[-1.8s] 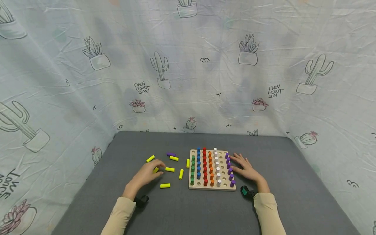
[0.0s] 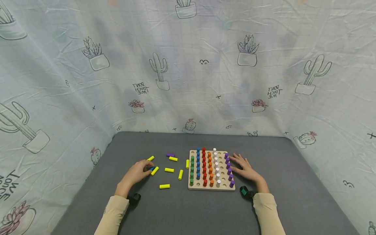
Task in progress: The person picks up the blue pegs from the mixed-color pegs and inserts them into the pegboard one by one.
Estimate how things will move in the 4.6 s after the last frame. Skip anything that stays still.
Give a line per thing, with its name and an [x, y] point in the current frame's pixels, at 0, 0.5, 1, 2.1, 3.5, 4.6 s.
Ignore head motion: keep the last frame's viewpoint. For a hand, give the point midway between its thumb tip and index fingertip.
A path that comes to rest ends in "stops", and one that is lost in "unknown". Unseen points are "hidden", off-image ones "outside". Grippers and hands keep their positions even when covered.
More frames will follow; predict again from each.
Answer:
blue peg: [152, 168] [153, 167] [154, 167] [164, 163] [181, 164] [194, 169]
left hand: [150, 170] [152, 169] [153, 168] [163, 166] [180, 167] [193, 173]

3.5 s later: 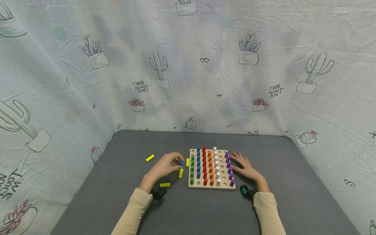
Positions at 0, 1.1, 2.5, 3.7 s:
blue peg: [182, 163] [194, 168] [199, 177] [199, 181]
left hand: [181, 166] [193, 172] [199, 180] [199, 184]

